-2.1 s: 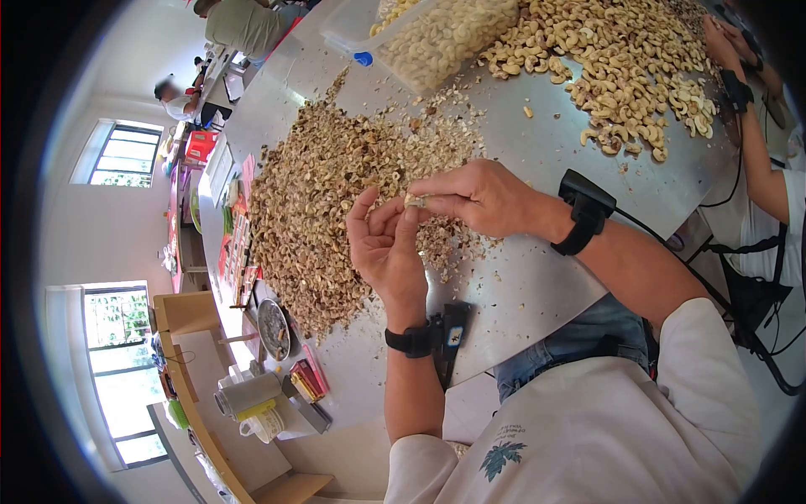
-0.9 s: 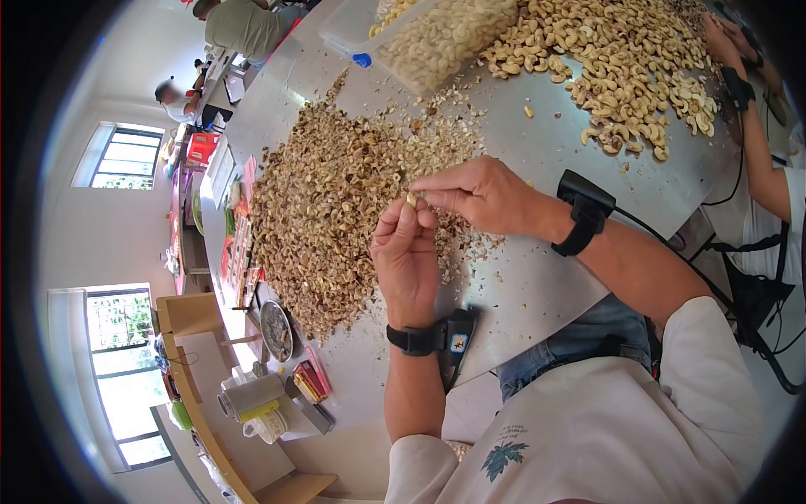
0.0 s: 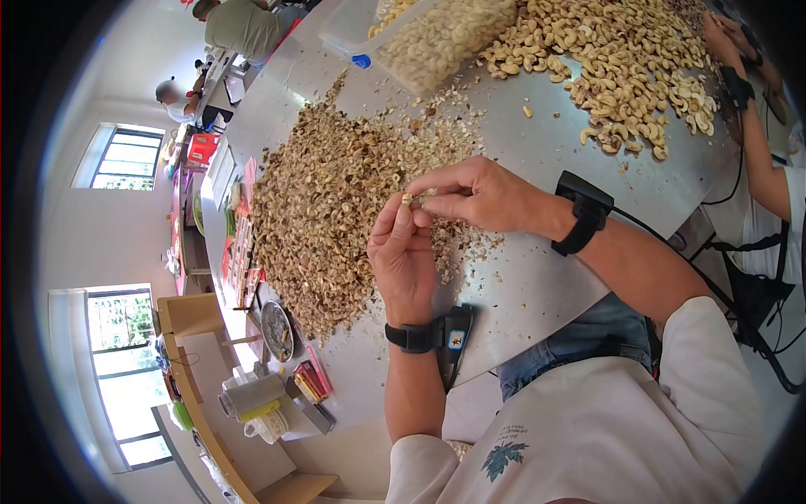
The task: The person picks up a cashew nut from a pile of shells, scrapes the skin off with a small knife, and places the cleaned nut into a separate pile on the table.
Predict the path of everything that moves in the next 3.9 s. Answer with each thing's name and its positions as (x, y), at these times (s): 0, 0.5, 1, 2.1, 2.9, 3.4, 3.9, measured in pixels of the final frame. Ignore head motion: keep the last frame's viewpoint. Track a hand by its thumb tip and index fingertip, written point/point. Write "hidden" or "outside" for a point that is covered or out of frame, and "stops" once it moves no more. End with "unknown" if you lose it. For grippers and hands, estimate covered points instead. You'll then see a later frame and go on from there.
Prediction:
small wooden-handled knife: (432, 192) (423, 189) (451, 159) (517, 75) (412, 186) (415, 197) (419, 195)
cashew nut: hidden hidden hidden (480, 94) (399, 202) (402, 207) (406, 206)
left hand: (400, 212)/(399, 193) (400, 217)/(398, 194) (404, 219)/(405, 197) (426, 215)/(430, 202) (403, 212)/(393, 200) (408, 217)/(393, 206) (411, 217)/(397, 206)
right hand: (428, 208)/(406, 194) (429, 198)/(411, 195) (440, 175)/(465, 180) (488, 85)/(491, 92) (416, 193)/(439, 185) (421, 201)/(443, 197) (425, 207)/(438, 198)

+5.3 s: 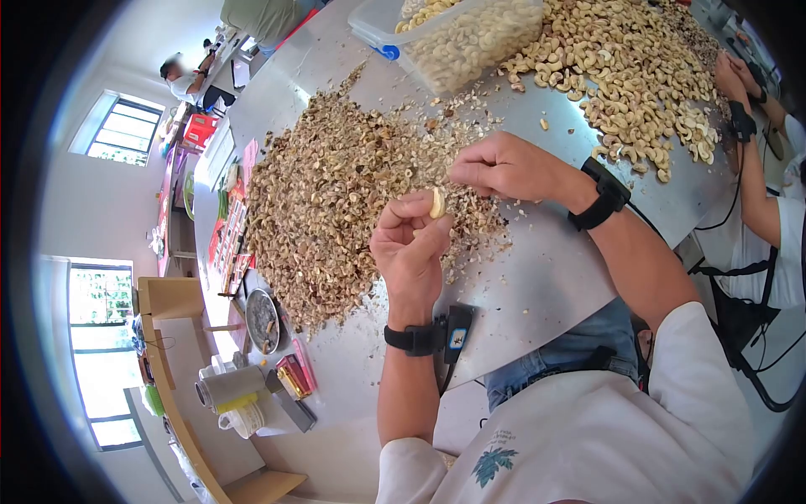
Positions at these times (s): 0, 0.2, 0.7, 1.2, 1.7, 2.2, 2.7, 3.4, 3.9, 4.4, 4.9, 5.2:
small wooden-handled knife: hidden hidden (440, 198) (445, 191) hidden hidden hidden (642, 92) (614, 107) (559, 119) (466, 147) (463, 185)
cashew nut: (437, 203) (443, 206) (430, 203) (429, 200) (431, 203) (435, 208) (418, 204) (411, 229) (405, 232) (403, 234) hidden hidden
cashew nut: hidden hidden hidden hidden hidden hidden hidden hidden hidden (575, 125) (414, 181) (412, 199)
left hand: (445, 217)/(427, 199) (448, 218)/(435, 201) (434, 211)/(415, 196) (437, 212)/(411, 187) (438, 212)/(412, 183) (437, 219)/(411, 180) (401, 211)/(412, 182) (392, 197)/(413, 202) (387, 200)/(409, 205) (389, 198)/(408, 209) (402, 202)/(408, 180) (401, 203)/(408, 191)
right hand: (458, 178)/(465, 188) (443, 190)/(446, 198) (455, 202)/(466, 199) (456, 200)/(471, 199) (455, 181)/(465, 176) (460, 184)/(470, 183) (482, 145)/(490, 150) (631, 94)/(646, 104) (607, 117)/(605, 106) (584, 131)/(589, 127) (431, 181)/(430, 181) (428, 207)/(421, 196)

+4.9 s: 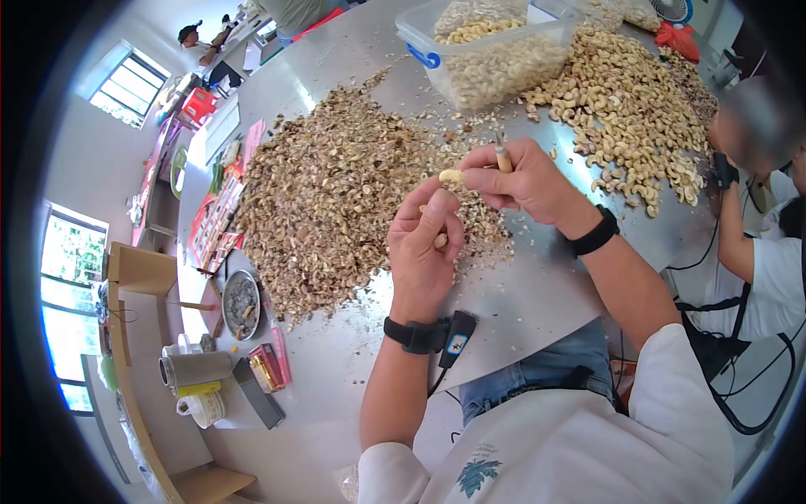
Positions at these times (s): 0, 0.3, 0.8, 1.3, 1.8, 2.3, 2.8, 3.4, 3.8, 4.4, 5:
small wooden-handled knife: (502, 155) (487, 191) (457, 191) (453, 201) (454, 199) (467, 183) (479, 183) (461, 195) (459, 197) (469, 191) (479, 186)
cashew nut: (450, 176) (439, 195) (435, 196) (442, 196) (440, 199) (440, 199) (457, 196) (442, 198) (442, 200) (449, 194) (458, 198)
left hand: (434, 195)/(440, 176) (429, 197)/(435, 188) (416, 190)/(432, 194) (424, 193)/(441, 195) (424, 202)/(435, 196) (423, 197)/(439, 197) (444, 198)/(455, 188) (428, 194)/(438, 184) (430, 195)/(442, 189) (451, 203)/(443, 187) (456, 206)/(452, 192)
right hand: (467, 179)/(462, 180) (453, 205)/(446, 195) (465, 197)/(477, 199) (468, 212)/(470, 203) (467, 211)/(468, 206) (475, 193)/(473, 185) (470, 194)/(481, 211) (470, 204)/(471, 203) (470, 209)/(474, 205) (488, 170)/(492, 180) (470, 198)/(487, 211)

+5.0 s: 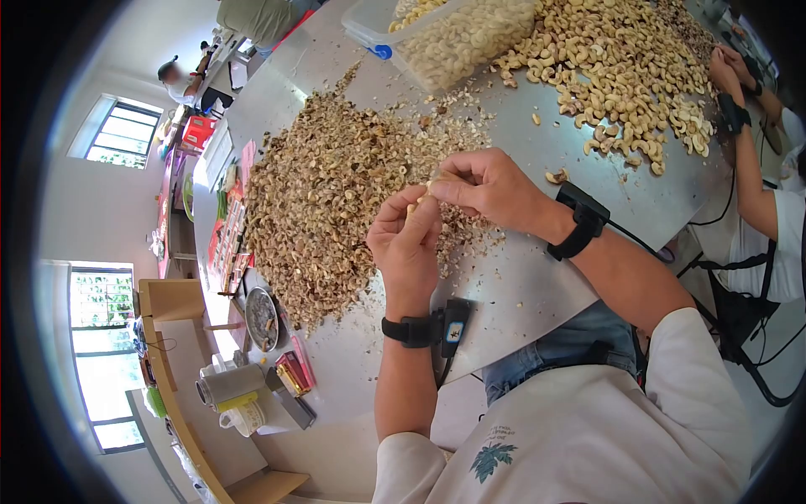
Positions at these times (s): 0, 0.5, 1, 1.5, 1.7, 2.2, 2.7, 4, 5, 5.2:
small wooden-handled knife: (443, 176) (430, 192) (432, 186) (458, 182) (463, 169) (439, 186) (436, 189) stops
cashew nut: hidden (414, 233) (419, 238) (423, 243) (425, 245) hidden hidden hidden hidden hidden
left hand: (425, 202)/(420, 187) (399, 195)/(406, 180) (406, 200)/(403, 176) (426, 195)/(433, 190) (429, 204)/(435, 187) (422, 205)/(408, 175) (422, 205)/(410, 178) stops
right hand: (434, 192)/(457, 201) (437, 201)/(446, 208) (439, 198)/(454, 199) (439, 189)/(457, 185) (442, 181)/(468, 186) (451, 199)/(453, 194) (449, 198)/(454, 192) (446, 193)/(446, 183) (447, 196)/(450, 192) (446, 199)/(450, 195)

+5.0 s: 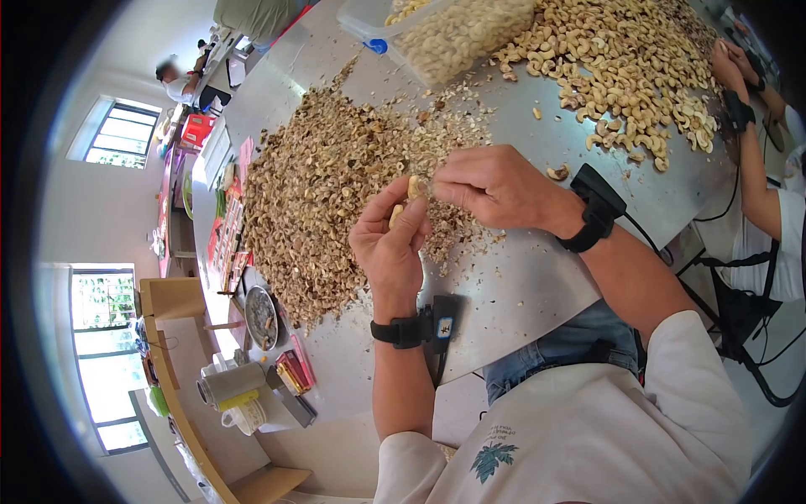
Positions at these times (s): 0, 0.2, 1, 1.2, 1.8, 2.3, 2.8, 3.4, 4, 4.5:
small wooden-handled knife: (431, 186) (429, 190) (451, 178) (443, 170) (429, 185) (424, 181) (434, 174) (424, 191) (443, 147) (443, 150)
cashew nut: (397, 215) (398, 215) hidden hidden hidden (390, 219) (394, 219) (407, 226) stops
cashew nut: (414, 188) (417, 188) (416, 190) (419, 186) (408, 185) (408, 184) (416, 185) (406, 193) (411, 206) (405, 210)
left hand: (418, 201)/(404, 177) (418, 202)/(406, 179) (419, 199)/(413, 186) (416, 197)/(412, 185) (403, 197)/(404, 188) (410, 197)/(406, 191) (415, 198)/(408, 187) (396, 197)/(400, 171) (398, 195)/(408, 181) (379, 194)/(403, 182)
right hand: (444, 194)/(448, 189) (444, 196)/(449, 192) (437, 194)/(446, 204) (440, 174)/(444, 184) (436, 192)/(420, 174) (451, 191)/(426, 165) (437, 181)/(416, 168) (434, 198)/(408, 191) (448, 158)/(444, 155) (448, 162)/(447, 155)

